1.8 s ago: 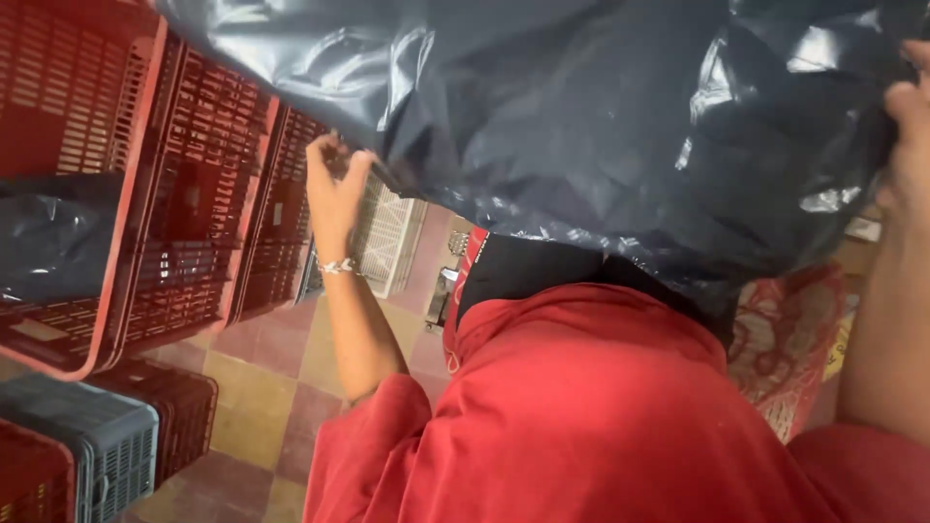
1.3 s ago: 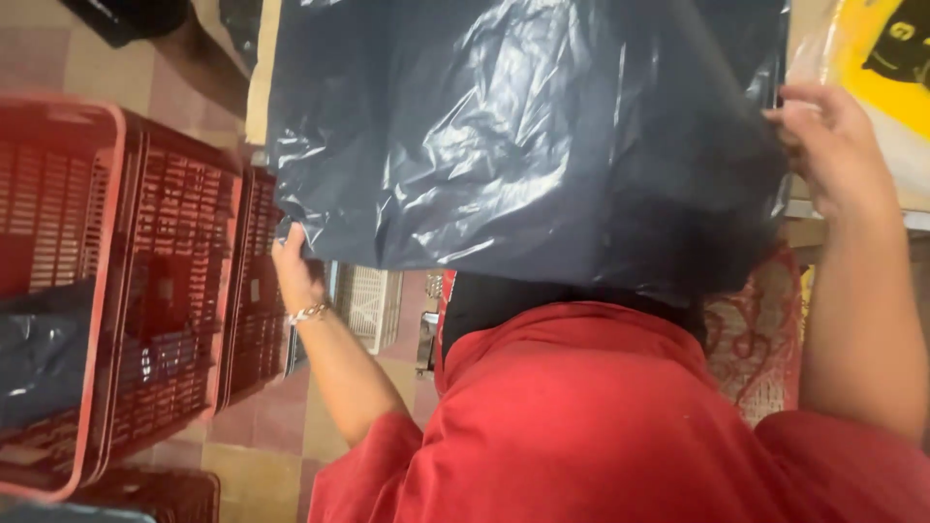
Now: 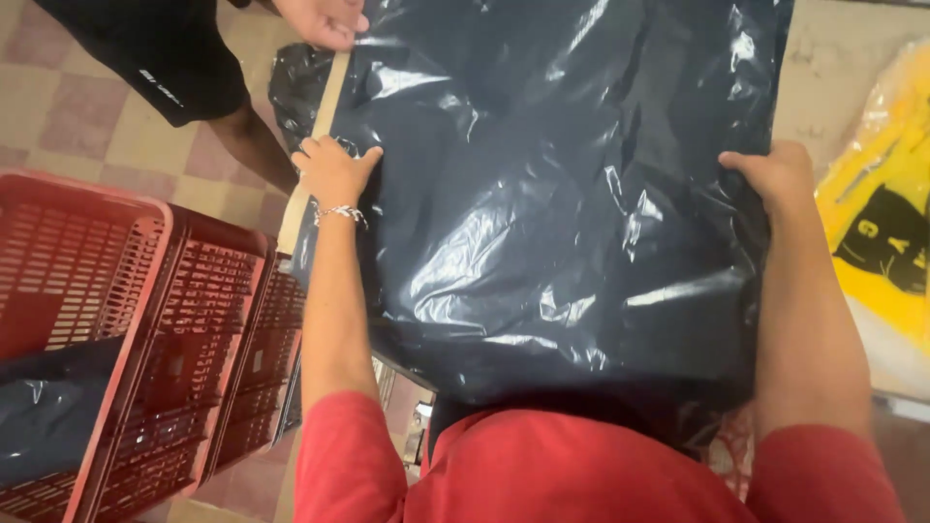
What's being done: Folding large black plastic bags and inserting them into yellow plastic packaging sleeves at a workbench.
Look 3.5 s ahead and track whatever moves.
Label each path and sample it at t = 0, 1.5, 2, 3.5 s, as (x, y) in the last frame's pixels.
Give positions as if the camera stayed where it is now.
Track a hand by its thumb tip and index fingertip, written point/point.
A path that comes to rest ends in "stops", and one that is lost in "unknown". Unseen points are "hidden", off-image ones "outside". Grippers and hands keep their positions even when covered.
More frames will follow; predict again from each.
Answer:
large black plastic bags: (559, 196) (545, 195) (553, 188) (558, 149)
left hand: (380, 150)/(325, 148) (508, 129)/(500, 130) (439, 188)/(417, 147) (367, 165)/(339, 176)
right hand: (721, 156)/(741, 154) (699, 76)/(689, 68) (632, 223)/(670, 179) (692, 265)/(764, 259)

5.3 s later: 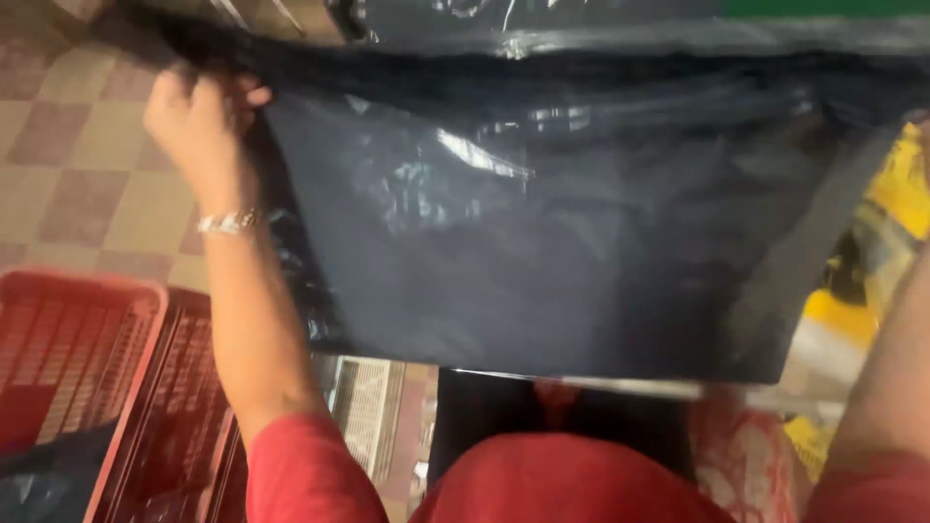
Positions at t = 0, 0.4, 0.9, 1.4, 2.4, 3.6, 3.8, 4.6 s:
large black plastic bags: (545, 203) (549, 154) (527, 150) (522, 173) (523, 188) (507, 260) (506, 256) (503, 220)
left hand: (215, 72)/(219, 78) (339, 5)/(344, 19) (439, 29)/(430, 15) (471, 56)/(446, 35) (444, 245)/(418, 204) (286, 362)/(280, 358) (439, 362)/(426, 329) (453, 169)/(434, 134)
right hand: (892, 103)/(863, 76) outside/(756, 1) (623, 7)/outside (551, 59)/(562, 38) (558, 231)/(577, 190) (754, 387)/(763, 375) (589, 386)/(587, 350) (543, 179)/(558, 137)

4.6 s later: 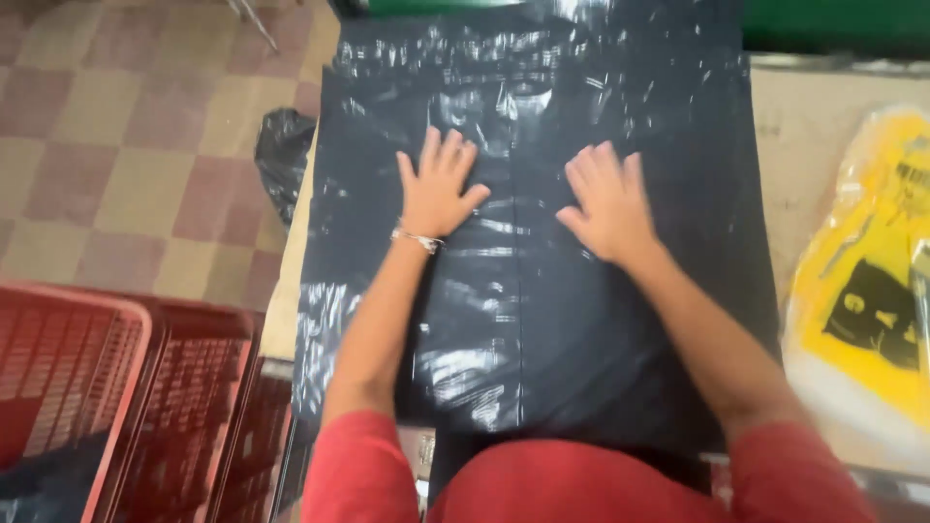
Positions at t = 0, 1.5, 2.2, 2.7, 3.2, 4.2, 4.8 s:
large black plastic bags: (530, 247) (534, 266) (545, 255) (542, 266) (537, 191) (541, 230) (541, 236)
left hand: (476, 189)/(456, 148) (296, 173)/(290, 153) (422, 145)/(395, 115) (329, 143)/(333, 131) (260, 93)/(259, 81) (463, 197)/(436, 152) (374, 268)/(345, 219)
right hand: (578, 204)/(597, 157) (757, 201)/(734, 175) (646, 159)/(687, 118) (693, 140)/(683, 124) (798, 119)/(796, 113) (597, 207)/(635, 165) (671, 232)/(671, 216)

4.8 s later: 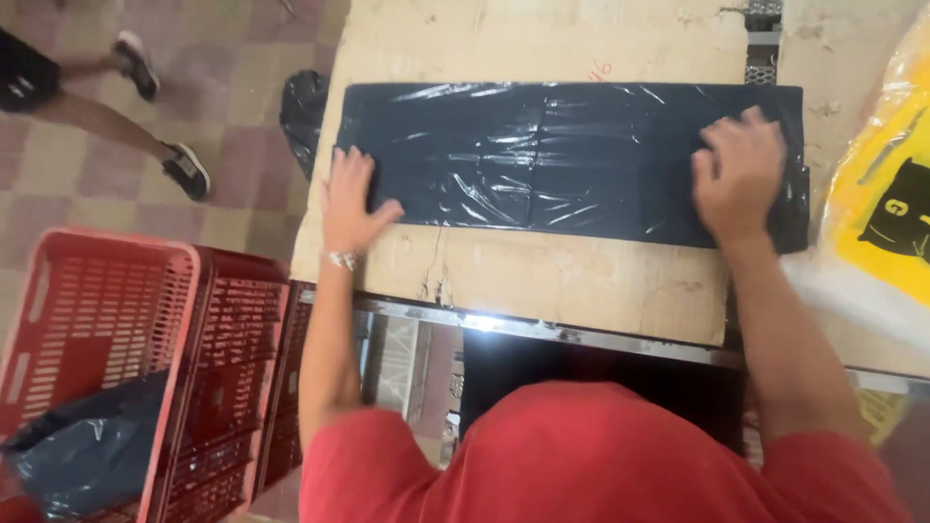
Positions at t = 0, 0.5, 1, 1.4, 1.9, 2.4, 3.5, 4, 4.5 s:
large black plastic bags: (567, 163) (575, 176) (558, 183) (564, 195) (610, 234) (646, 213) (710, 293) (692, 300) (808, 334)
yellow printed packaging sleeve: hidden hidden hidden hidden hidden hidden outside outside (565, 112)
left hand: (401, 205)/(370, 158) (414, 254)/(414, 258) (383, 246)/(384, 241) (401, 270)/(400, 272) (493, 191)/(512, 243) (532, 193)/(509, 200) outside (838, 84)/(833, 94) (507, 162)/(504, 167)
right hand: (704, 150)/(705, 133) (476, 263)/(477, 212) (468, 253)/(459, 215) (463, 286)/(462, 227) (629, 289)/(619, 291) (692, 328)/(675, 299) (773, 329)/(749, 336) (774, 341)/(754, 325) (897, 400)/(925, 374)

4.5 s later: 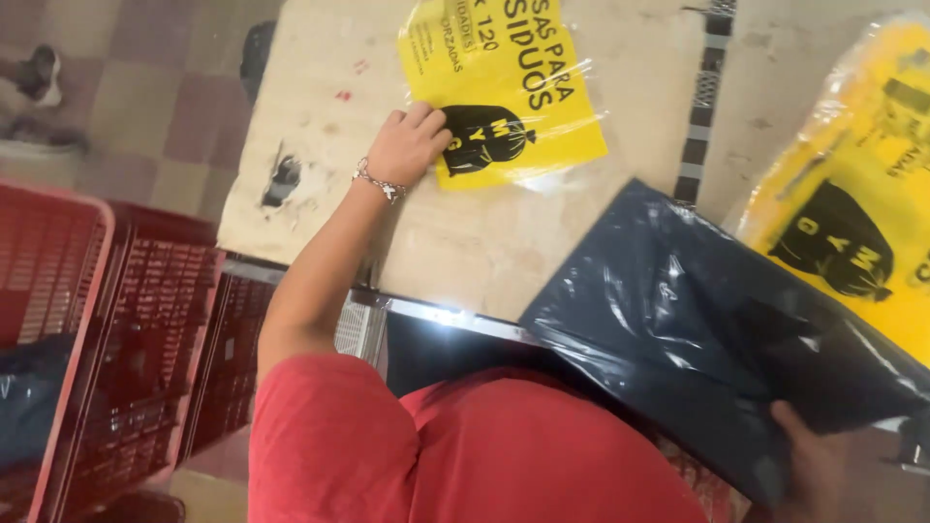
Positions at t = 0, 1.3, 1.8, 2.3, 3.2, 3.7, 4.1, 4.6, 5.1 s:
large black plastic bags: (712, 334) (617, 295) (638, 234) (514, 244) (566, 331) (563, 352) (542, 322) (514, 290) (480, 261)
yellow printed packaging sleeve: (501, 90) (506, 112) (501, 109) (465, 103) (583, 184) (585, 208) (553, 188) (519, 175) (498, 151)
left hand: (440, 136)/(436, 142) (494, 177)/(479, 168) (448, 200)/(445, 175) (399, 200)/(398, 202) (468, 316)/(468, 322) (463, 338)/(460, 344) (443, 294)/(449, 299) (430, 297)/(425, 309) (412, 285)/(407, 287)
right hand: (775, 402)/(806, 380) (692, 330)/(703, 306) (675, 281)/(682, 286) (598, 178)/(600, 172) (670, 301)/(668, 306) (663, 350)/(663, 356) (639, 300)/(637, 309) (603, 299)/(595, 308) (623, 225)/(614, 217)

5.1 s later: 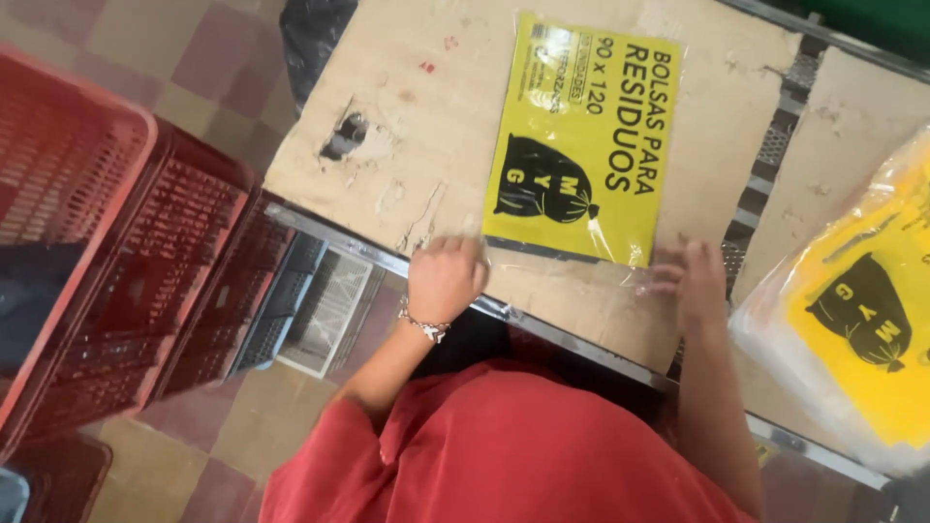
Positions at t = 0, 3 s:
yellow printed packaging sleeve: (581, 148) (31, 217)
crumpled black plastic bag: (35, 302) outside
left hand: (474, 261)/(468, 261) outside

